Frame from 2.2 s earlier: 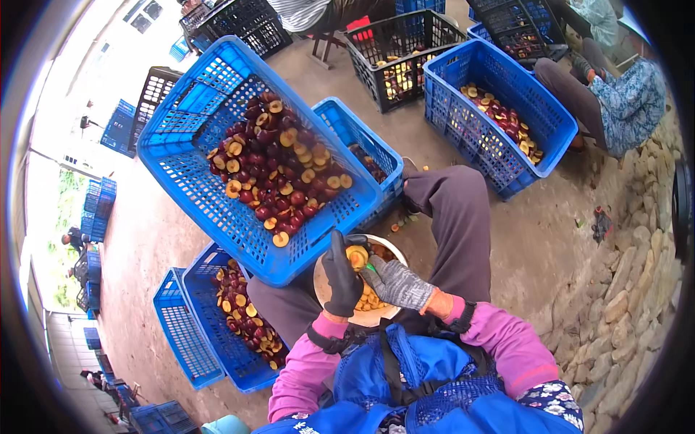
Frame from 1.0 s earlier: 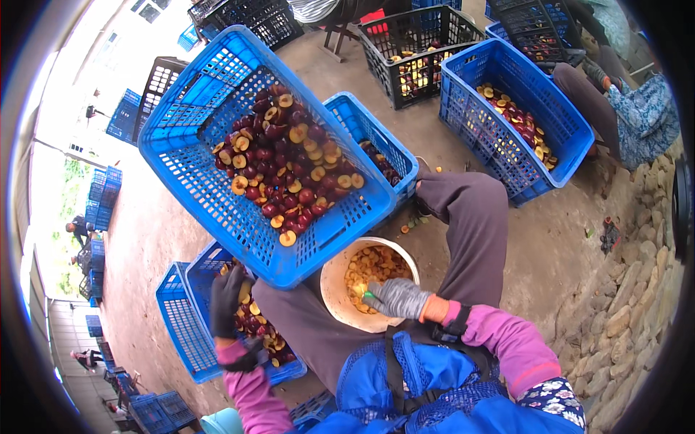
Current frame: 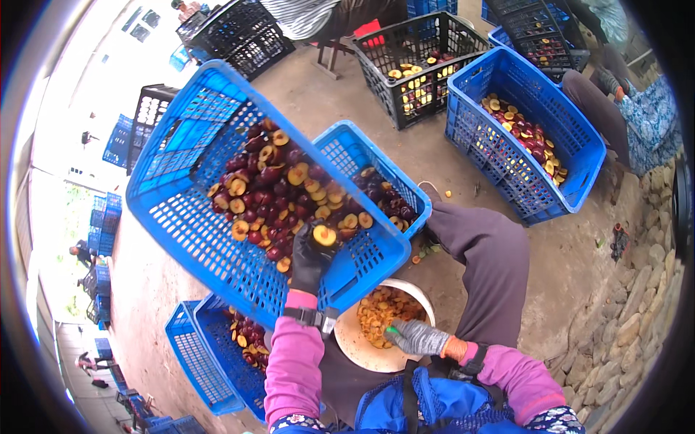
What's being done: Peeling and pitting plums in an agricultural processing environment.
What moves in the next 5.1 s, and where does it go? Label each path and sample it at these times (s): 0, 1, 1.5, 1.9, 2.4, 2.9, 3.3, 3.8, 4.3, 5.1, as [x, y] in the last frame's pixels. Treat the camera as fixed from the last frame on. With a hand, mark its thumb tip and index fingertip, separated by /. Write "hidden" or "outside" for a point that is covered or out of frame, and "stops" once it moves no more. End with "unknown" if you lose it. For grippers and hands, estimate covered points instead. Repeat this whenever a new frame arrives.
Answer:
green-handled metal pitting tool: [390, 330] [391, 325] [386, 316] [386, 312] [375, 307] [381, 307] [402, 291] [407, 308] [398, 321] [381, 325]
plum half: [324, 235] [379, 325] [386, 328] [386, 325] [373, 321] [364, 312] [385, 312] [371, 315] [388, 324] [384, 325]
left hand: [327, 236]/[326, 229] [358, 303]/[385, 312] [376, 292]/[393, 314] [372, 295]/[391, 310] [381, 299]/[390, 315] [359, 294]/[363, 293] [383, 306]/[382, 285] [374, 311]/[374, 295] [396, 317]/[382, 301] [368, 297]/[380, 317]
right hand: [389, 337]/[389, 329] [392, 339]/[385, 326] [398, 328]/[381, 318] [395, 329]/[379, 319] [386, 335]/[371, 321] [397, 339]/[381, 325] [393, 310]/[392, 300] [404, 324]/[403, 310] [396, 336]/[392, 321] [403, 340]/[390, 335]

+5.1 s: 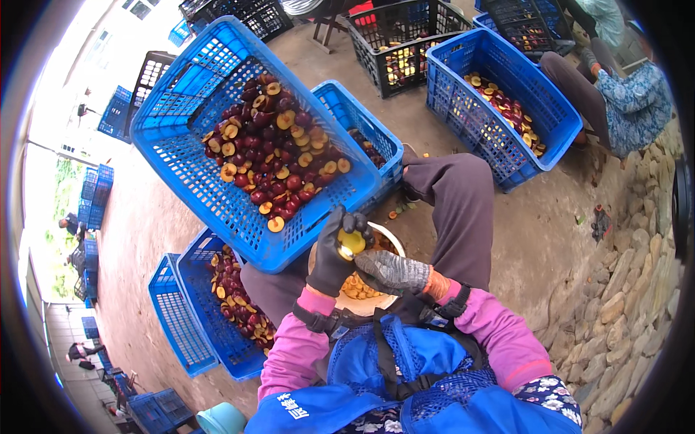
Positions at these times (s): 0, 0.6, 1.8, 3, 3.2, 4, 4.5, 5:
green-handled metal pitting tool: [351, 256] [351, 290] [354, 258] [345, 266] [343, 267] [359, 285] [360, 275] [378, 217]
plum half: [276, 224] [276, 224] [331, 254] [343, 252] [336, 246] hidden hidden hidden
plum half: [265, 207] [265, 207] [265, 207] [265, 207] [265, 207] hidden hidden [316, 201]
left hand: [336, 211]/[347, 232] [264, 224]/[262, 221] [342, 257]/[332, 235] [364, 241]/[365, 252] [331, 226]/[346, 232] [273, 217]/[265, 217] [269, 204]/[271, 206] [303, 208]/[311, 194]
right hand: [372, 275]/[360, 267] [353, 296]/[363, 288] [358, 275]/[354, 264] [370, 293]/[354, 278] [368, 284]/[351, 276] [362, 300]/[358, 295] [361, 281]/[363, 280] [379, 236]/[374, 225]

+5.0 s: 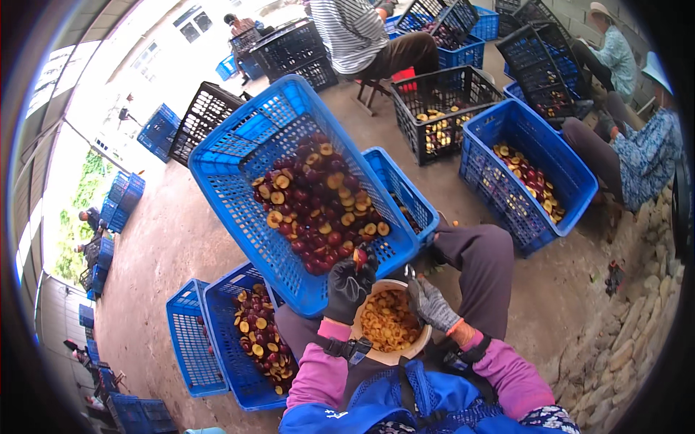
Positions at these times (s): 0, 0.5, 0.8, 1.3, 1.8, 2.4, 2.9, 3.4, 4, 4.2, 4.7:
green-handled metal pitting tool: [412, 278] [405, 296] [409, 305] [407, 304] [399, 304] [396, 304] [387, 308] [382, 314] [397, 311] [390, 316] [392, 309]
plum half: [359, 258] [394, 290] [401, 295] [404, 292] [390, 295] [376, 297] [363, 291] [351, 286] hidden hidden hidden
left hand: [350, 263]/[358, 252] [397, 301]/[388, 277] [407, 297]/[395, 273] [391, 269]/[406, 282] [399, 273]/[404, 297] [373, 286]/[378, 277] [384, 283]/[387, 277] [344, 273]/[351, 265] [317, 289]/[315, 281] [284, 281]/[275, 273] [326, 219]/[309, 214]
right hand: [411, 294]/[407, 284] [403, 304]/[408, 294] [407, 310]/[411, 293] [402, 312]/[399, 296] [396, 328]/[389, 316] [396, 316]/[394, 308] [394, 324]/[385, 316] [394, 331]/[381, 320] [394, 316]/[394, 314] [389, 321]/[395, 319] [398, 327]/[397, 321]

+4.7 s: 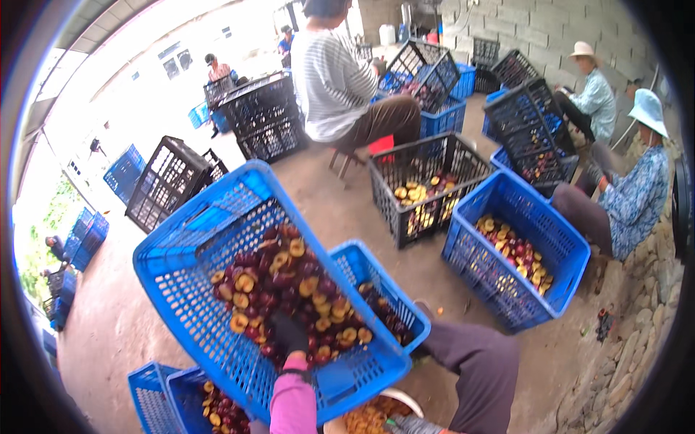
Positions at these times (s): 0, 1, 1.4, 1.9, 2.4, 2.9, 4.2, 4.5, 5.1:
green-handled metal pitting tool: [383, 421] [390, 414] [381, 426] [381, 417] [381, 420] [387, 428] [374, 427] [378, 419] [364, 425]
plum half: hidden [358, 416] [367, 430] [379, 423] [378, 421] [379, 412] [366, 423] [370, 420] [358, 417]
left hand: [298, 317]/[279, 311] [368, 420]/[362, 403] [379, 431]/[372, 416] [385, 414]/[387, 406] [368, 399]/[396, 402] [354, 395]/[383, 394] [359, 409]/[372, 390] [351, 403]/[374, 385] [325, 401]/[356, 380]
right hand: [389, 431]/[387, 424] [394, 426]/[387, 410] outside/[378, 428] [382, 432]/[374, 423] outside/[384, 433] [386, 424]/outside outside outside/[377, 427] outside/[366, 432]

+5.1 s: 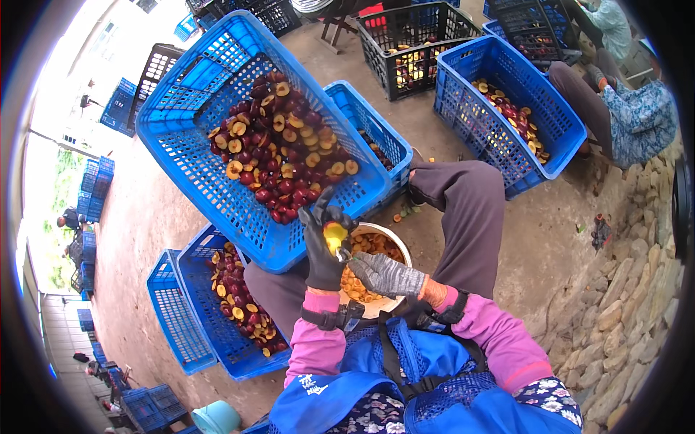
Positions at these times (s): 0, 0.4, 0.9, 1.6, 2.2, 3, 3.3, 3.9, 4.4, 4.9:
green-handled metal pitting tool: [346, 256] [356, 260] [379, 232] [379, 229] [374, 269] [367, 229] [352, 257] [354, 260] [352, 254] [350, 250]
plum half: [335, 234] [333, 239] [334, 238] [332, 248] hidden hidden hidden hidden hidden hidden
plum half: [233, 169] [233, 169] [233, 169] [233, 169] [259, 188] [309, 222] [330, 255] [341, 253] [348, 245] [351, 243]
left hand: [299, 209]/[333, 193] [300, 211]/[331, 187] [295, 222]/[320, 184] [316, 239]/[311, 215] [242, 166]/[231, 157] [295, 214]/[310, 202] [341, 258]/[312, 235] [339, 246]/[331, 227] [330, 216]/[354, 231] [352, 217]/[365, 235]
right hand: [366, 276]/[348, 263] [365, 277]/[351, 262] [366, 246]/[367, 236] [379, 245]/[370, 249] [368, 276]/[380, 268] [371, 245]/[365, 226] [359, 275]/[354, 263] [358, 280]/[347, 265] stops

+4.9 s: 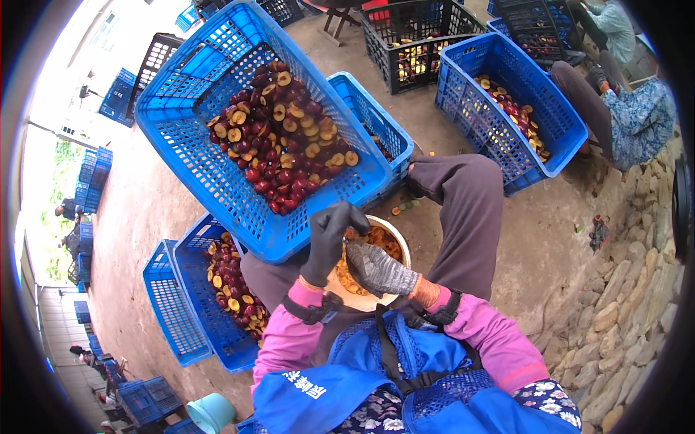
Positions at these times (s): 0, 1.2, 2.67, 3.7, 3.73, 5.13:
green-handled metal pitting tool: [349, 241] [346, 253] [360, 262] [347, 242] [346, 242] [351, 245]
plum half: [351, 233] [331, 243] [330, 229] [333, 229] [330, 227] [341, 234]
left hand: [352, 207]/[366, 226] [312, 225]/[333, 226] [306, 211]/[340, 212] [314, 209]/[335, 215] [313, 209]/[333, 214] [337, 221]/[339, 209]
right hand: [358, 272]/[345, 252] [352, 267]/[338, 257] [378, 271]/[357, 261] [354, 259]/[350, 251] [354, 259]/[349, 252] [361, 268]/[351, 255]

